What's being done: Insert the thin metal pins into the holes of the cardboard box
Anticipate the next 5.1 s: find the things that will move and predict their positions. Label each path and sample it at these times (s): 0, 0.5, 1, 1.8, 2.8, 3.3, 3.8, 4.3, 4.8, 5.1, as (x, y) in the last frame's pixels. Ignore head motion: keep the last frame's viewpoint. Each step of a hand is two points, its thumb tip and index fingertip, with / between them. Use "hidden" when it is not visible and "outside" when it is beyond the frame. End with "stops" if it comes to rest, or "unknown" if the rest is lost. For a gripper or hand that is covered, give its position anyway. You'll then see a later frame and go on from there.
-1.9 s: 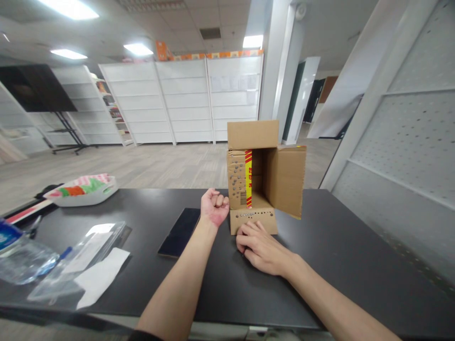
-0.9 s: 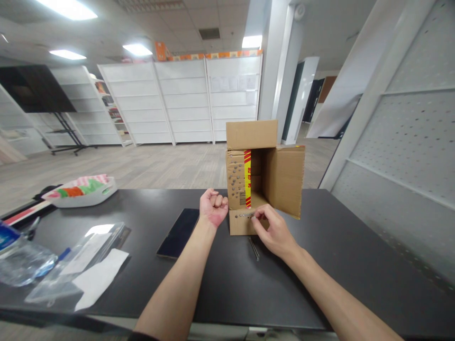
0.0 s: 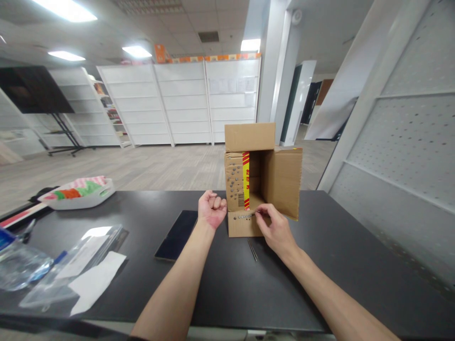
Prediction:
thin metal pin: (252, 252) (252, 252) (252, 252) (252, 252) (248, 254) (246, 255) (241, 253) (247, 228) (258, 211) (256, 213)
right hand: (259, 215)/(256, 213) (256, 217)/(251, 216) (255, 217)/(251, 217) (256, 218)/(252, 219) (258, 247)/(245, 243) (255, 249)/(248, 253) (250, 248)/(244, 252) (252, 230)/(250, 230) (262, 214)/(262, 206) (261, 214)/(261, 211)

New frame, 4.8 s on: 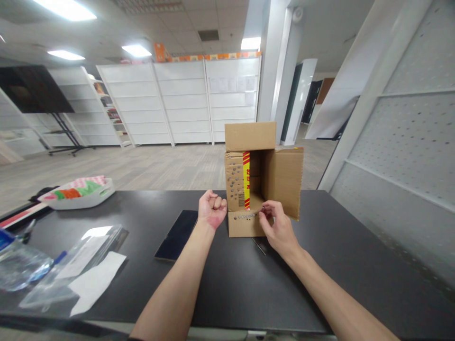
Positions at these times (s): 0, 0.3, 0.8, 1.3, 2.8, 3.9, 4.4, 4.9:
thin metal pin: (261, 248) (261, 248) (261, 248) (261, 248) (252, 249) (262, 235) (267, 212) (262, 213)
right hand: (262, 214)/(263, 206) (261, 214)/(261, 210) (261, 214)/(258, 214) (258, 217)/(256, 218) (265, 252)/(264, 251) (264, 240)/(262, 239) (270, 216)/(267, 216) (266, 215)/(262, 215)

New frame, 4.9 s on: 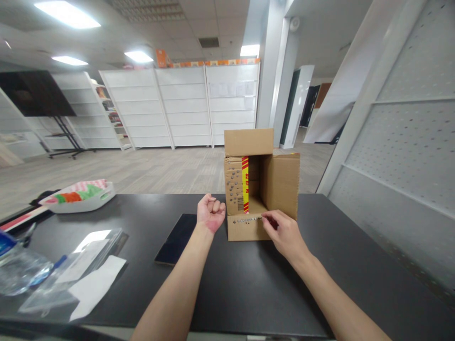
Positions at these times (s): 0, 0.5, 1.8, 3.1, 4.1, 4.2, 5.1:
thin metal pin: (250, 220) (250, 220) hidden hidden hidden hidden (239, 220)
right hand: (265, 219)/(261, 219) (260, 219)/(255, 218) (243, 229)/(237, 222) (239, 221)/(239, 222) (240, 225)/(237, 224) stops

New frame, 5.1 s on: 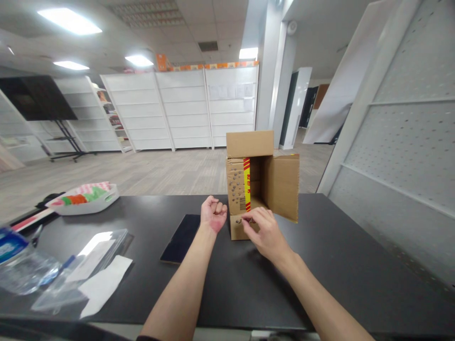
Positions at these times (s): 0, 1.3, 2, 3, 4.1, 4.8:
thin metal pin: (242, 220) (237, 252) stops
thin metal pin: hidden hidden hidden (242, 223) (236, 251) (237, 248)
right hand: (245, 222)/(243, 222) (244, 260)/(236, 263) (247, 223)/(245, 221) (246, 225)/(244, 226) (243, 262)/(238, 265) (243, 260)/(237, 262)

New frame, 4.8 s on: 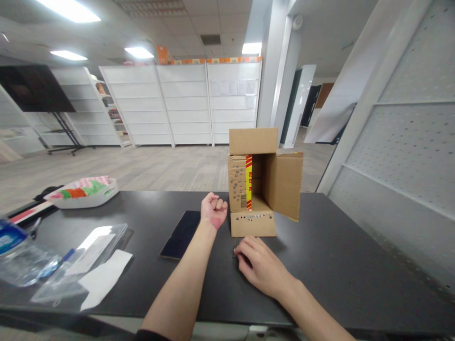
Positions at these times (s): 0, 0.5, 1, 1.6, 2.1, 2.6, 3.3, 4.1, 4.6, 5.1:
thin metal pin: (256, 216) hidden hidden hidden (244, 217) (242, 218) (241, 219) (245, 220) (247, 220) (244, 224)
left hand: (218, 197)/(209, 206) (218, 197)/(208, 207) (219, 197)/(209, 207) (219, 197)/(209, 206) (219, 197)/(209, 206) (219, 198)/(209, 206) (219, 198)/(209, 206) (220, 200)/(209, 206) (222, 207)/(216, 214) (220, 217)/(218, 228)
right hand: (243, 256)/(237, 259) (251, 221)/(247, 217) (249, 220)/(247, 219) (248, 217)/(247, 218) (247, 219)/(245, 218) (245, 220)/(242, 219) (244, 221)/(242, 221) (248, 223)/(243, 222) (251, 224)/(245, 220) (250, 228)/(243, 224)

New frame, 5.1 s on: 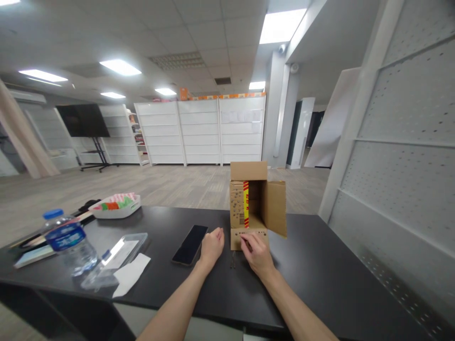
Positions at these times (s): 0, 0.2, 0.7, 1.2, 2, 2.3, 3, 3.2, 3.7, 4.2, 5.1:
thin metal pin: (240, 236) (239, 237) (239, 255) (236, 260) hidden hidden hidden hidden hidden hidden hidden
right hand: (245, 240)/(240, 237) (244, 242)/(239, 239) (244, 257)/(240, 258) (239, 264)/(235, 265) (239, 267)/(234, 264) (232, 270)/(228, 256) (233, 269)/(229, 262) (235, 268)/(229, 262) (238, 265)/(231, 264) (238, 266)/(230, 262) (241, 268)/(231, 260)

